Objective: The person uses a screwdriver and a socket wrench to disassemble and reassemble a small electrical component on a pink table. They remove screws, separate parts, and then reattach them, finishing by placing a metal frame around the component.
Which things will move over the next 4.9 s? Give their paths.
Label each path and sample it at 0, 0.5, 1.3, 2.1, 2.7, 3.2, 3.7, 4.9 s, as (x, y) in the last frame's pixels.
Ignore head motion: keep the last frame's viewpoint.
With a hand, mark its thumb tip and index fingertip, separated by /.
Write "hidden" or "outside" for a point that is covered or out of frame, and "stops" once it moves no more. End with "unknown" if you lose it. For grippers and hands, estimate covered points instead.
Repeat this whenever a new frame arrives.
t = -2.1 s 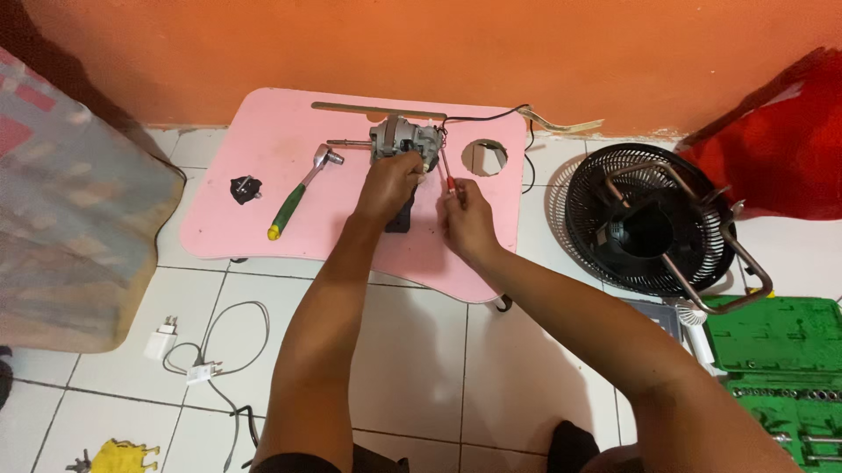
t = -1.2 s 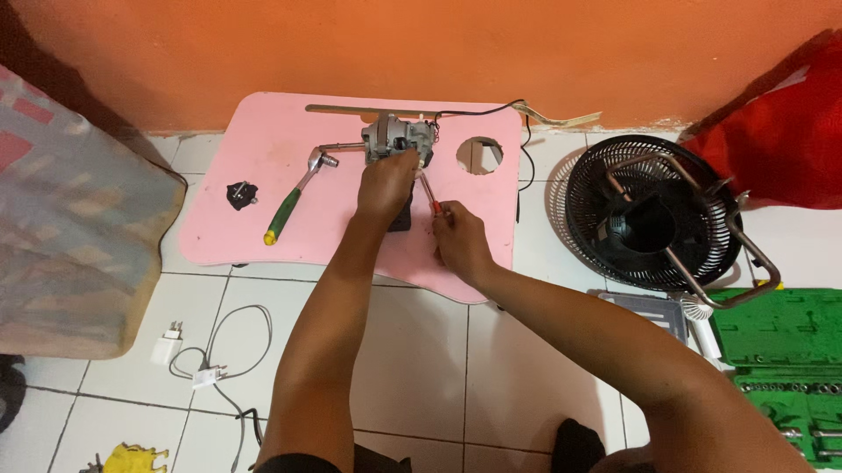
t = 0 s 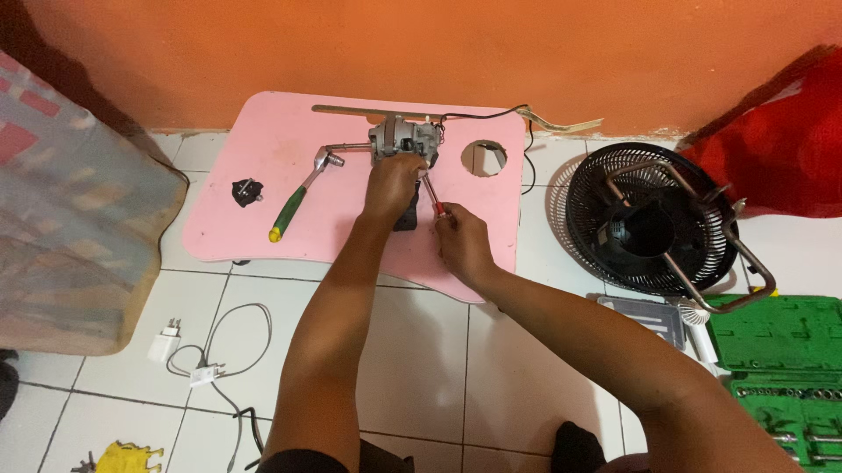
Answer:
left hand: (420, 172)/(422, 169) (415, 168)/(424, 167) (422, 169)/(424, 166) (420, 170)/(423, 161) (418, 172)/(419, 162) (415, 173)/(416, 164) (426, 175)/(419, 161) (404, 166)/(391, 118)
right hand: (440, 218)/(436, 213) (440, 218)/(433, 211) (439, 217)/(435, 208) (434, 214)/(432, 212) (433, 207)/(441, 211) (439, 211)/(449, 210) (450, 208)/(456, 213) (448, 200)/(450, 200)

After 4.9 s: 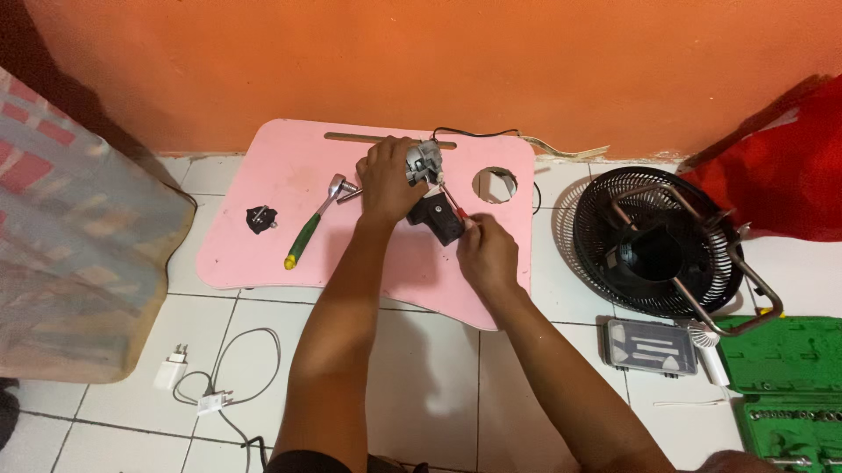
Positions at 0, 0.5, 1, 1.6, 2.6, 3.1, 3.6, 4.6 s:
red-handled screwdriver: (459, 212) (455, 209) (453, 207) (449, 206) (448, 207) (443, 206) (443, 202) (392, 152)
left hand: (422, 188)/(410, 143) (421, 185)/(409, 135) (419, 187)/(409, 136) (417, 187)/(409, 137) (417, 188)/(406, 140) (412, 186)/(403, 139) (410, 184)/(398, 128) (422, 204)/(416, 209)
right hand: (469, 223)/(469, 222) (460, 219)/(470, 225) (463, 213)/(465, 222) (458, 215)/(465, 216) (454, 199)/(448, 215) (449, 209)/(456, 213) (456, 216)/(460, 224) (399, 164)/(404, 150)

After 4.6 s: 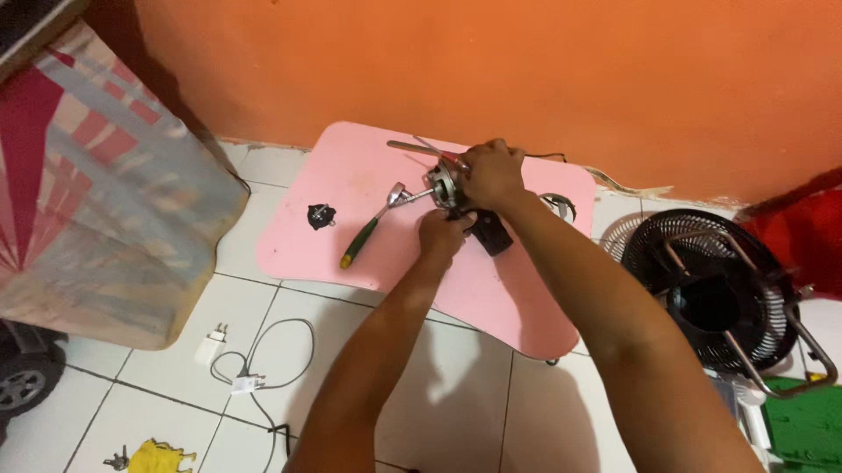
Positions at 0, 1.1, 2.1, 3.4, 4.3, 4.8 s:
grey fan motor with black bracket: (457, 185) (479, 193) (478, 181) stops
red-handled screwdriver: (453, 160) (507, 169) (539, 166) stops
left hand: (474, 214)/(466, 218) (458, 213)/(456, 218) (459, 217)/(447, 192) (455, 214)/(456, 206) (466, 213)/(457, 197) (466, 212)/(460, 202)
right hand: (458, 173)/(463, 159) (504, 193)/(514, 170) (519, 184)/(511, 181) stops

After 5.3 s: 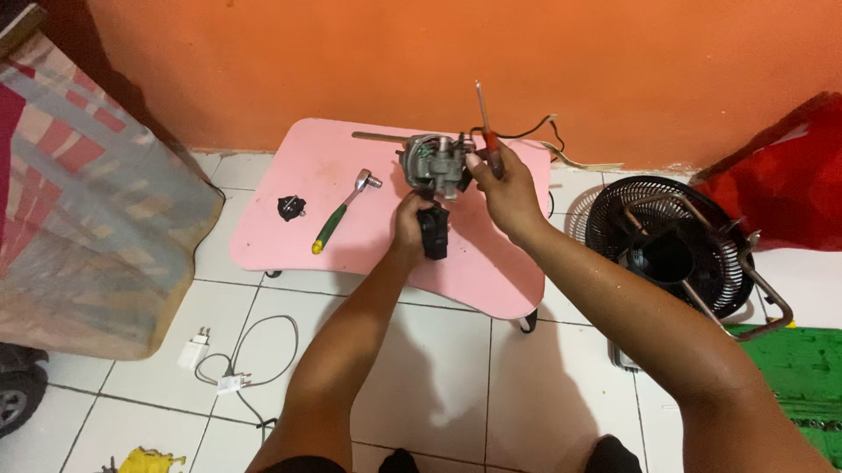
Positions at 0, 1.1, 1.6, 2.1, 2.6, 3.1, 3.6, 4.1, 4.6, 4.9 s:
red-handled screwdriver: (489, 135) (483, 211) (475, 222) (473, 217) (480, 221) stops
left hand: (426, 202)/(436, 193) (440, 196)/(441, 200) (438, 191)/(444, 196) (440, 192)/(443, 198) (449, 189)/(446, 196) stops
right hand: (471, 159)/(475, 161) (481, 232)/(490, 214) (475, 238)/(480, 224) (475, 233)/(477, 221) (481, 233)/(477, 228) (482, 233)/(479, 228) (480, 234)/(480, 226) (482, 233)/(482, 224) stops

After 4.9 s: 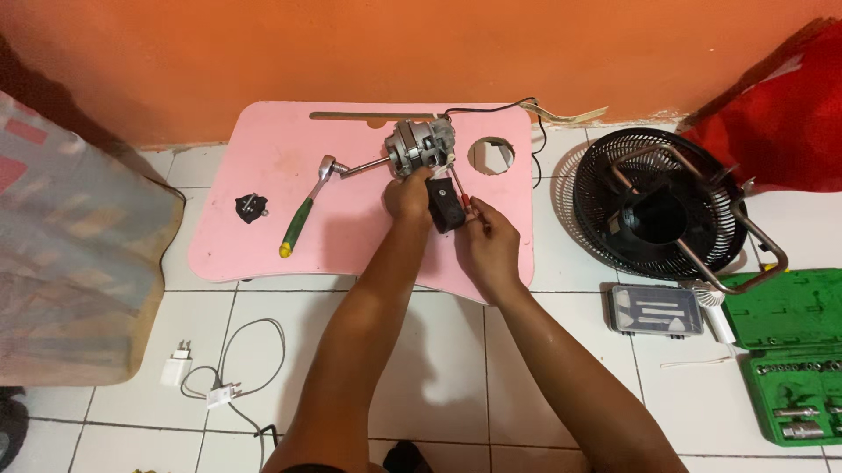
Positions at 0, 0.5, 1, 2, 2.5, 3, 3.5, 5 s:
left hand: (429, 169)/(426, 167) (434, 167)/(426, 172) (428, 165)/(424, 174) (426, 171)/(422, 176) (426, 170)/(423, 177) (424, 168)/(420, 176) (423, 156)/(411, 176) (422, 170)/(419, 138)
right hand: (468, 214)/(468, 201) (467, 214)/(468, 196) (471, 208)/(469, 190) (474, 200)/(472, 192) (478, 198)/(475, 205) (477, 199)/(477, 189) (478, 205)/(477, 206) (464, 224)/(469, 216)

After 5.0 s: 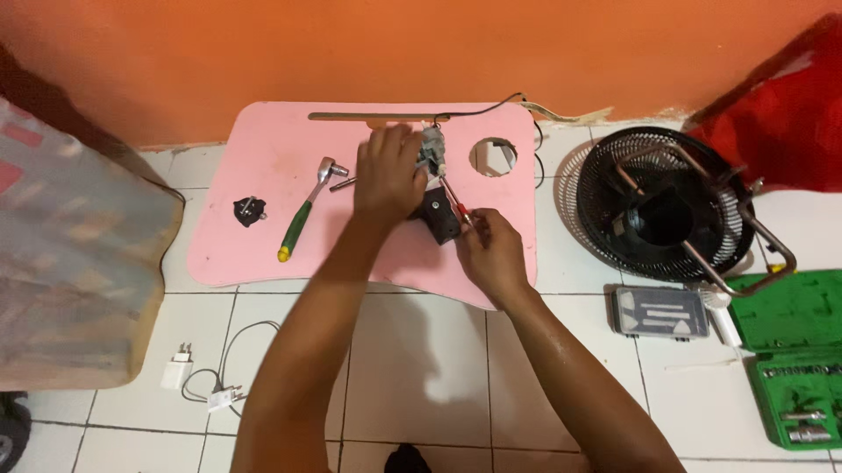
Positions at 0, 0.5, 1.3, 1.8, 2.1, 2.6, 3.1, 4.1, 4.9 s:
left hand: (421, 172)/(418, 139) (427, 187)/(436, 124) (432, 184)/(434, 124) (431, 186)/(435, 124) (428, 188)/(435, 127) (430, 184)/(434, 128) (430, 184)/(434, 128) (425, 185)/(429, 129) (424, 185)/(422, 127)

